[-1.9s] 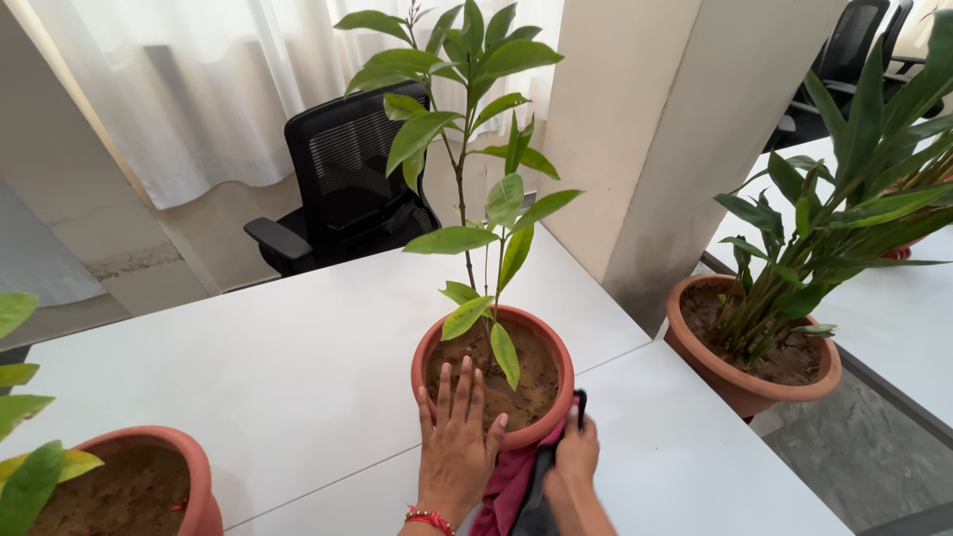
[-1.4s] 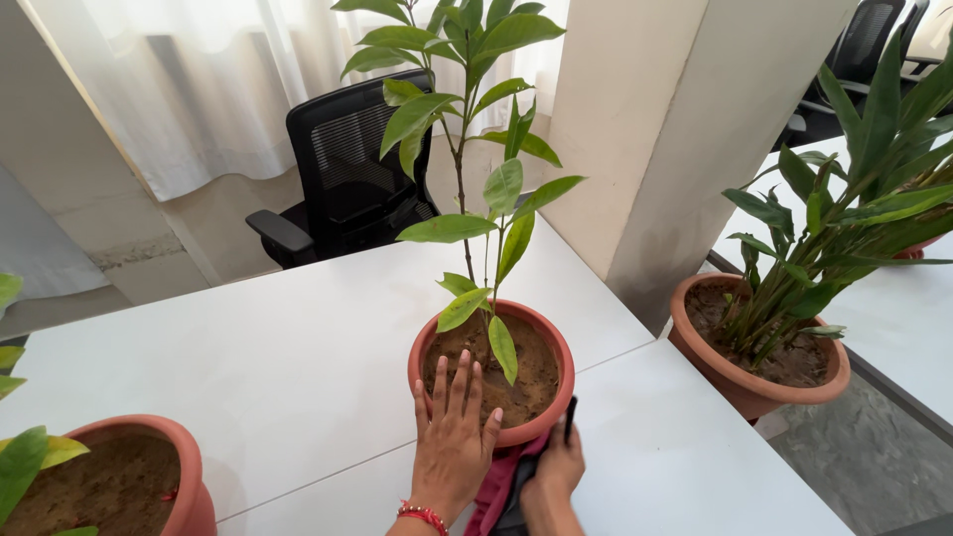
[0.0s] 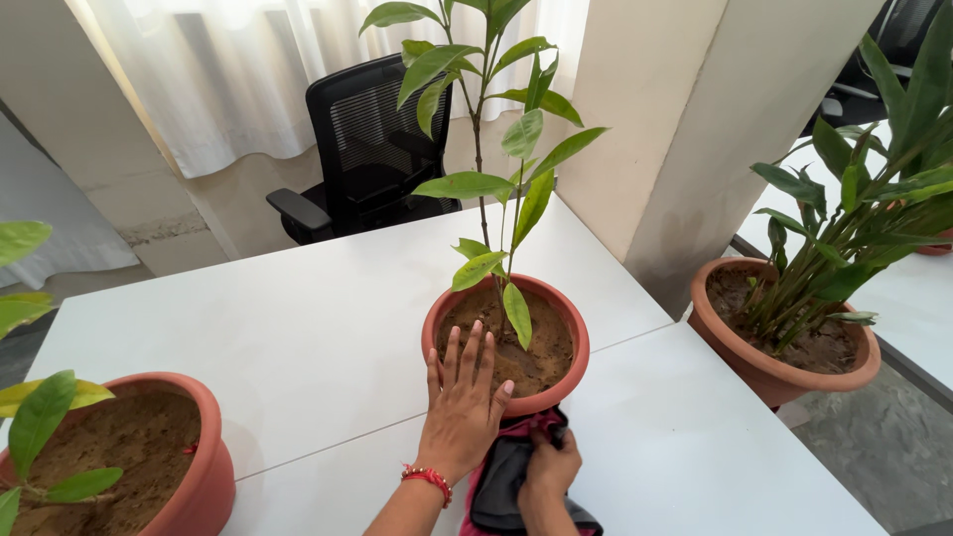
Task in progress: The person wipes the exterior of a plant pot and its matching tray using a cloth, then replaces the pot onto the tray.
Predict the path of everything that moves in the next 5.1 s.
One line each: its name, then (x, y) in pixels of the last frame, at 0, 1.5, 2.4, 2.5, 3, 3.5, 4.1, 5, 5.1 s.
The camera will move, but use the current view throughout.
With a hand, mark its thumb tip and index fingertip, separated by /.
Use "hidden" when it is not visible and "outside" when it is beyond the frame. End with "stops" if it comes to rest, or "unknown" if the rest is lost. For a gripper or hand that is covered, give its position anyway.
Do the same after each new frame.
grey and pink cloth: (509, 476) (464, 510) (485, 482) (479, 478) (475, 484) (471, 490) (462, 460) (450, 490) (455, 494)
left hand: (509, 382)/(486, 333) (425, 468)/(400, 455) (431, 387)/(431, 366) (428, 372)/(432, 352) (435, 373)/(428, 352) (485, 431)/(473, 405) (429, 353)/(431, 326) (471, 405)/(451, 385) (489, 413)/(467, 395)
right hand: (534, 426)/(541, 421) (506, 454)/(498, 432) (498, 401)/(483, 386) (498, 401)/(483, 387) (502, 401)/(485, 386) stops

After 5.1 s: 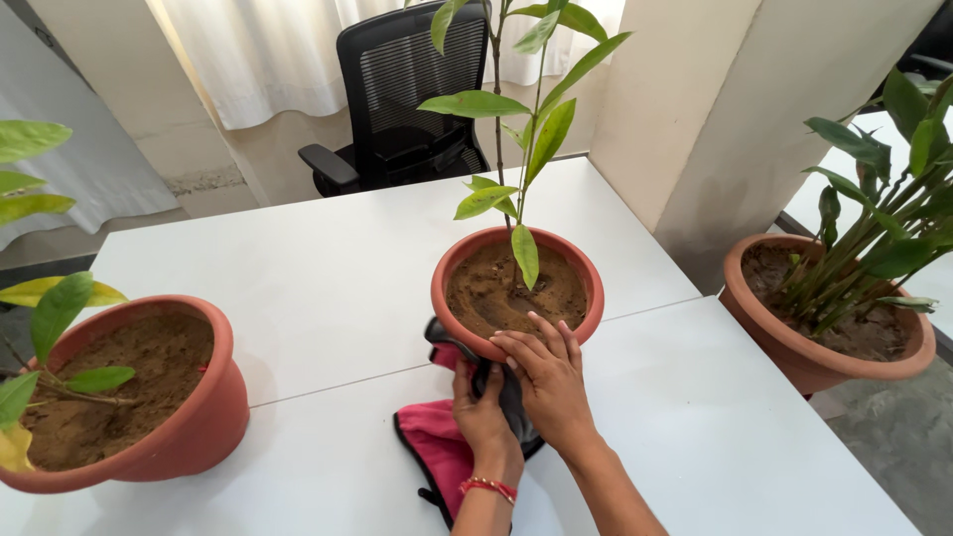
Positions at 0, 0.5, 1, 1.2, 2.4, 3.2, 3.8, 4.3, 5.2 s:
grey and pink cloth: (453, 435) (492, 434) (472, 406) (454, 391) (489, 419) (502, 486) (491, 390) stops
left hand: (498, 366)/(477, 347) (458, 348)/(450, 334) (440, 294)/(441, 280) (443, 276)/(451, 264) (465, 341)/(460, 323) (457, 436)/(453, 406) (441, 324)/(421, 311) (450, 295)/(450, 299) (434, 318)/(441, 307)
right hand: (513, 357)/(495, 338) (515, 359)/(492, 339) (518, 353)/(495, 335) (516, 349)/(495, 334) (515, 355)/(494, 339) (516, 370)/(488, 340) (528, 344)/(510, 316) (573, 310)/(588, 267) (582, 306)/(577, 292)

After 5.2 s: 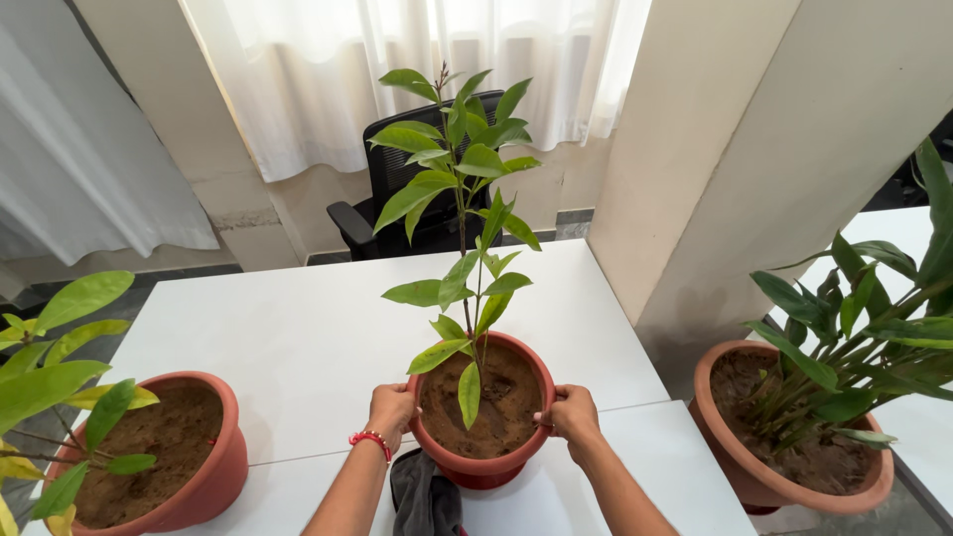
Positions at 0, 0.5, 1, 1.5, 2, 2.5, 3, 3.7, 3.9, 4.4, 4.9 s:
terracotta pot with slender leafy plant: (481, 404) (482, 409) (501, 404) (582, 402) (623, 419) (626, 417) (628, 421) (639, 419) stops
round red plant tray: (479, 479) (479, 479) (479, 479) (479, 479) (479, 479) (479, 479) (479, 479) (479, 479) (479, 479) (479, 479) (473, 437)
left hand: (414, 404)/(422, 392) (413, 405)/(422, 391) (434, 402)/(437, 388) (508, 400)/(517, 387) (555, 409)/(565, 401) (559, 408)/(570, 398) (557, 405)/(566, 405) (502, 431)/(503, 402) (479, 437)/(480, 405) (442, 444)/(444, 412) (433, 430)/(430, 412)
right hand: (540, 413)/(539, 397) (545, 415)/(543, 399) (569, 413)/(567, 400) (653, 414)/(648, 397) (700, 441)/(693, 420) (700, 439)/(697, 420) (707, 445)/(707, 417) (627, 456)/(624, 417) (591, 463)/(581, 427) (488, 476)/(488, 435) (466, 489)/(465, 446)

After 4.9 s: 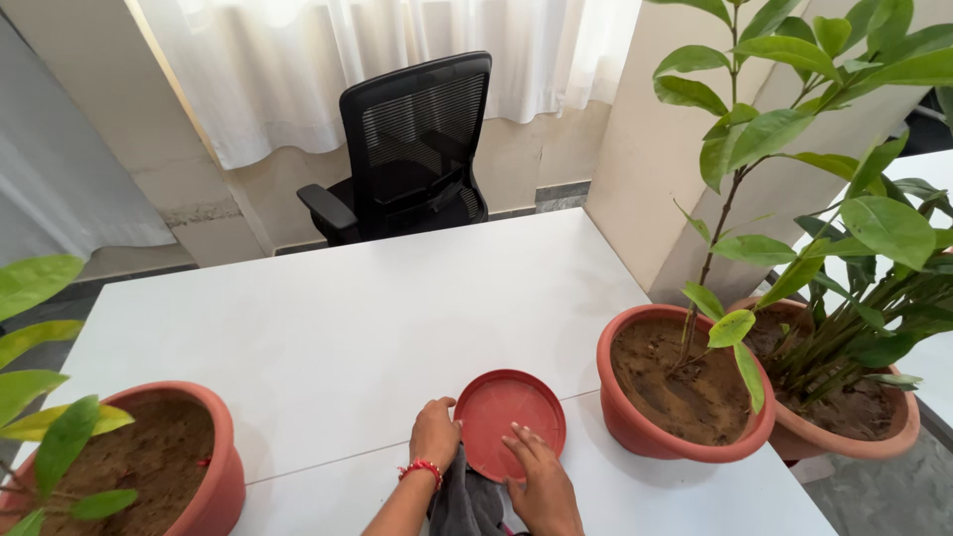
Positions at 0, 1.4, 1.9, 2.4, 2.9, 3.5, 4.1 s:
grey and pink cloth: (468, 503) (447, 493) (463, 496) (545, 491) (689, 486) (941, 523) (909, 464)
round red plant tray: (509, 424) (478, 404) (473, 404) (471, 408) (565, 432) (673, 414) (683, 401)
left hand: (460, 422)/(452, 402) (426, 404)/(425, 388) (421, 402)/(418, 390) (411, 396)/(414, 380) (493, 367)/(500, 359) (600, 343)/(611, 340) (613, 326)/(614, 325)
right hand: (508, 482)/(503, 435) (472, 503)/(465, 474) (494, 521)/(476, 477) (563, 452)/(550, 414) (650, 413)/(637, 368) (636, 458)/(628, 434) (650, 375)/(639, 346)

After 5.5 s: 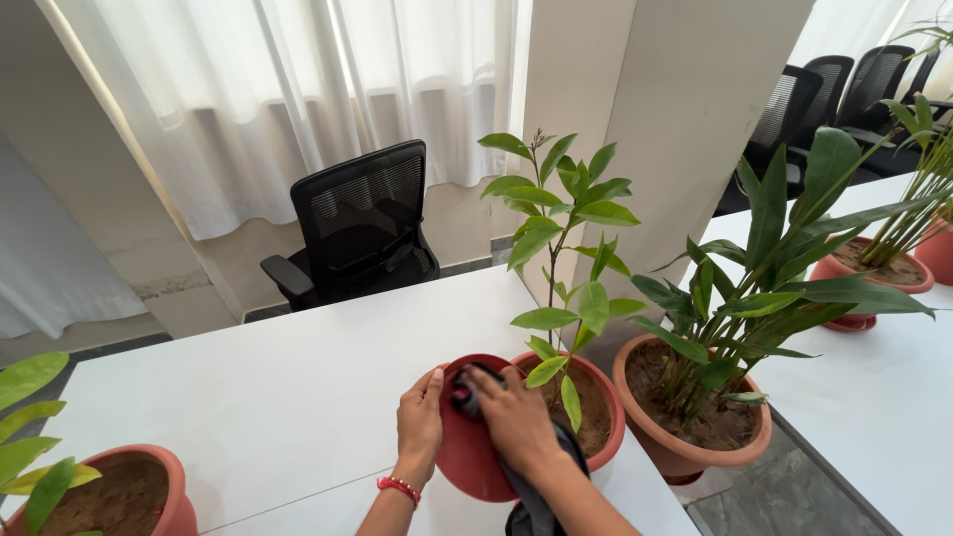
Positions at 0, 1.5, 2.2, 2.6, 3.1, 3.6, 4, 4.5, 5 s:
grey and pink cloth: (536, 469) (539, 457) (537, 443) (531, 431) (530, 429) (533, 430) (513, 454) (478, 469) (452, 478)
round red plant tray: (488, 427) (476, 409) (475, 414) (464, 403) (459, 403) (457, 405) (439, 388) (425, 367) (433, 371)
left hand: (437, 369)/(451, 368) (408, 378)/(429, 367) (418, 381)/(432, 367) (406, 344)/(431, 349) (412, 351)/(425, 330) (418, 346)/(437, 337) (391, 339)/(411, 327) (372, 343)/(380, 323) (368, 339)/(383, 319)
right hand: (492, 405)/(471, 375) (489, 382)/(475, 348) (474, 376)/(461, 342) (444, 396)/(430, 378) (456, 388)/(439, 366) (469, 376)/(461, 350) (501, 398)/(488, 366) (474, 441)/(451, 421) (464, 457)/(436, 430)

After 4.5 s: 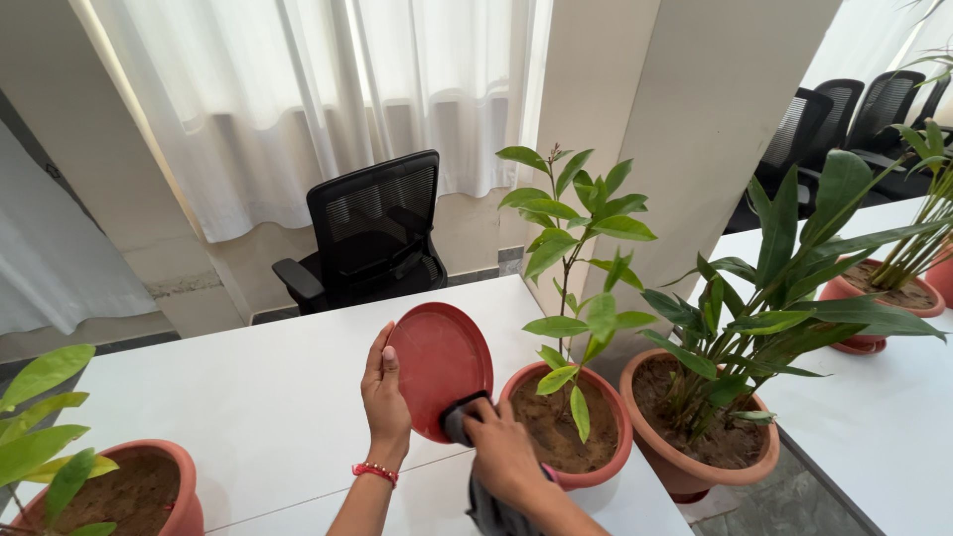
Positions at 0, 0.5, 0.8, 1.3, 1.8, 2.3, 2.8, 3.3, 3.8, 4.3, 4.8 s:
grey and pink cloth: (488, 476) (463, 483) (470, 441) (445, 481) (460, 470) (434, 482) (452, 471) (460, 462) stops
round red plant tray: (439, 372) (448, 376) (447, 376) (452, 381) (447, 376) (458, 376) (471, 388) stops
left hand: (389, 345)/(397, 327) (386, 342)/(400, 322) (388, 342)/(402, 324) (390, 352)/(407, 332) (387, 354)/(401, 332) (388, 360)/(407, 337) (398, 365)/(418, 344) (395, 366)/(415, 345) stops
right hand: (486, 447)/(463, 427) (476, 463)/(449, 435) (479, 466)/(449, 437) (467, 471)/(437, 437) (456, 461)/(427, 433) (433, 426)/(417, 391) (435, 399)/(422, 361) (437, 408)/(424, 360) (435, 402)/(422, 356) stops

